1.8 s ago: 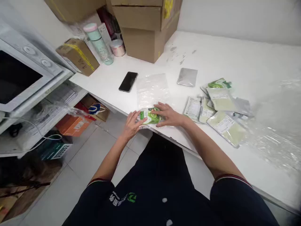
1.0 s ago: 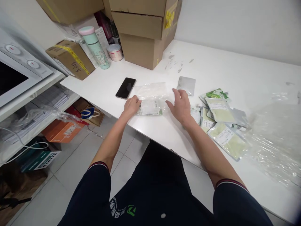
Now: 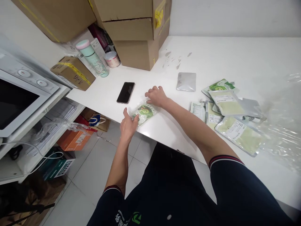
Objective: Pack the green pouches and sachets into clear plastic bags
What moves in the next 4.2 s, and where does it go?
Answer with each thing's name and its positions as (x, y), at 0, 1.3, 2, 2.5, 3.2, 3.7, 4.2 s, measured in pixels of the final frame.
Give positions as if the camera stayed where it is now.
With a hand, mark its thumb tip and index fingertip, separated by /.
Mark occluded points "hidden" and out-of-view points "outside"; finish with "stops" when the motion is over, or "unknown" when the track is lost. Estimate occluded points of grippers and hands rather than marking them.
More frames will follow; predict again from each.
green kiwi-print pouch: (144, 114) (151, 105) (152, 97) (148, 97) stops
clear plastic bag: (144, 111) (151, 104) (153, 97) (149, 97) stops
green kiwi-print pouch: (198, 111) (198, 111) (198, 111) (198, 111) (198, 111) (210, 102) (176, 122)
clear plastic bag: hidden hidden hidden outside (174, 115) (171, 117) (171, 111)
left hand: (138, 116)/(128, 109) (160, 91)/(157, 90) (161, 87)/(160, 87) (191, 94)/(192, 99) (157, 113)/(151, 106) (152, 120)/(147, 109) (155, 121)/(153, 114)
right hand: (147, 101)/(146, 98) (158, 93)/(154, 90) (294, 120)/outside outside (196, 132)/(195, 116) (214, 115)/(209, 113) (193, 119)/(190, 122)

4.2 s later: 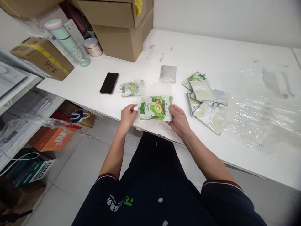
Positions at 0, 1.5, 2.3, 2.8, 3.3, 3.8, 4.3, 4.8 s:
green kiwi-print pouch: (156, 108) (153, 115) (150, 120) (151, 121) (143, 108) (143, 110) (144, 109) (151, 119)
clear plastic bag: (153, 100) (162, 102) (158, 104) (159, 103) (148, 104) (152, 102) (152, 103) (153, 114)
left hand: (138, 110)/(137, 104) (174, 131)/(174, 134) (135, 129)/(139, 122) (139, 130)/(144, 127) (131, 104)/(129, 102) (129, 112)/(136, 108) (135, 118)/(137, 109) (138, 122)/(140, 121)
right hand: (168, 104)/(167, 108) (161, 112)/(162, 113) (160, 118)/(160, 121) (166, 129)/(157, 122) (153, 101)/(153, 103) (169, 101)/(172, 88) (168, 97)/(170, 95) (168, 117)/(165, 118)

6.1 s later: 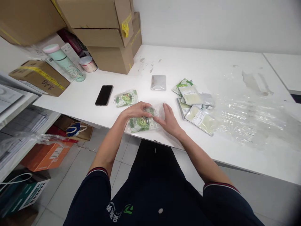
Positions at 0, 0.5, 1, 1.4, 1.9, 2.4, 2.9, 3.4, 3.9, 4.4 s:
green kiwi-print pouch: (143, 122) (141, 122) (129, 105) (133, 98) (128, 102) stops
clear plastic bag: (148, 121) (141, 122) (131, 105) (134, 99) (129, 102) stops
silver-backed pale green sachet: (190, 95) (190, 95) (190, 95) (190, 95) (190, 95) (190, 95) (190, 95) (194, 97) (151, 122) (168, 101)
clear plastic bag: hidden hidden hidden hidden (264, 106) (179, 101) (134, 119) (157, 111) (159, 120) (160, 127)
left hand: (154, 116)/(153, 114) (149, 114)/(150, 107) (135, 99)/(133, 96) (136, 92)/(136, 88) (148, 96)/(148, 94) (154, 94)/(155, 96) (122, 107)/(124, 112) (144, 104)/(145, 107) unknown
right hand: (153, 117)/(160, 104) (150, 118)/(148, 112) (155, 117)/(154, 113) (235, 112)/(235, 111) outside/(296, 102) (211, 85)/(202, 95) (189, 114)/(197, 102) (200, 95)/(198, 96) (164, 115)/(158, 119) (190, 94)/(178, 95)

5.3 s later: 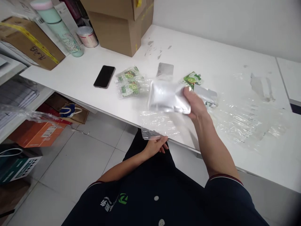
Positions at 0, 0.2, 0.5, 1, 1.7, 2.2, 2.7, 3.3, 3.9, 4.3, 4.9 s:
silver-backed pale green sachet: (169, 97) (159, 120) (159, 123) (156, 128) (156, 128) (154, 115) (154, 119) (153, 110) (158, 118) (158, 117) (152, 121)
clear plastic bag: (159, 118) (158, 105) (156, 106) (159, 107) (161, 107) (158, 104) (162, 106) (156, 106) (160, 113) (161, 112) (153, 119)
left hand: (167, 136)/(169, 141) (159, 144)/(156, 142) (148, 139)/(142, 133) (145, 134)/(150, 129) (142, 132)/(147, 127) (141, 114)/(144, 111) (144, 121)/(147, 116) (145, 104)/(147, 103) (156, 108)/(154, 109) (157, 107)/(159, 106) (146, 112)/(156, 109)
right hand: (186, 85)/(175, 89) (169, 108)/(166, 114) (165, 111)/(164, 118) (167, 140)/(160, 125) (172, 128)/(165, 129) (159, 109)/(162, 105) (168, 121)/(160, 119) (159, 102)/(160, 100) (171, 107)/(180, 100) (171, 96)/(170, 95) (167, 129)/(158, 117)

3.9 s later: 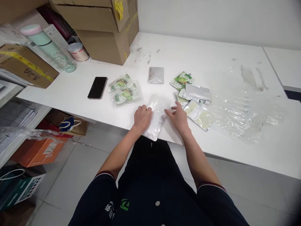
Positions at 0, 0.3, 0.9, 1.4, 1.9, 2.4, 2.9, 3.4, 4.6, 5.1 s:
silver-backed pale green sachet: (155, 122) (155, 121) (151, 125) (151, 121) (142, 106) (145, 105) (140, 108) stops
clear plastic bag: (157, 116) (157, 116) (151, 123) (151, 120) (142, 106) (145, 105) (140, 108) stops
pale green sachet with white label: (199, 115) (199, 115) (199, 115) (199, 115) (199, 115) (199, 115) (199, 115) (199, 115) (158, 124) (159, 127)
clear plastic bag: hidden hidden hidden hidden hidden hidden (223, 90) (160, 101) (164, 108) (165, 108)
left hand: (150, 112)/(149, 114) (152, 111)/(153, 110) (142, 117)/(151, 113) (152, 127)/(150, 115) (138, 112)/(126, 100) (152, 114)/(150, 106) (160, 118)/(161, 113) (157, 106)/(154, 96) (152, 129)/(143, 113) (149, 136)/(155, 125)
right hand: (165, 109)/(173, 101) (163, 99)/(163, 98) (165, 132)/(153, 122) (152, 121)/(149, 117) (159, 119)/(157, 111) (209, 120)/(215, 108) (248, 114)/(246, 100) (169, 132)/(169, 117) (165, 133)/(159, 120) (161, 137)/(155, 126)

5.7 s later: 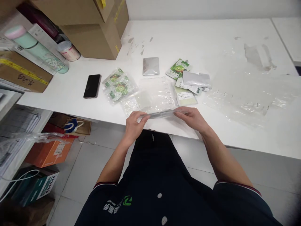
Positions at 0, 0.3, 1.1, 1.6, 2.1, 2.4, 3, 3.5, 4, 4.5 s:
pale green sachet with white label: (160, 114) (158, 107) (162, 111) (163, 103) (162, 103) (164, 99) (158, 114) (158, 106) (156, 91) (156, 85)
clear plastic bag: (158, 97) (157, 97) (160, 99) (163, 100) (163, 101) (167, 98) (158, 113) (157, 106) (155, 92) (155, 86)
left hand: (149, 116)/(147, 115) (147, 103)/(142, 97) (147, 115)/(154, 111) (154, 93)/(152, 85) (169, 97)/(163, 94) (175, 91)/(167, 89) (166, 104)/(166, 98) (158, 89)/(153, 91) (146, 87)/(146, 88) (147, 86)/(149, 82)
right hand: (176, 113)/(171, 112) (168, 100)/(171, 106) (175, 122)/(170, 109) (175, 100)/(177, 99) (174, 101)/(177, 97) (185, 94)/(189, 89) unknown

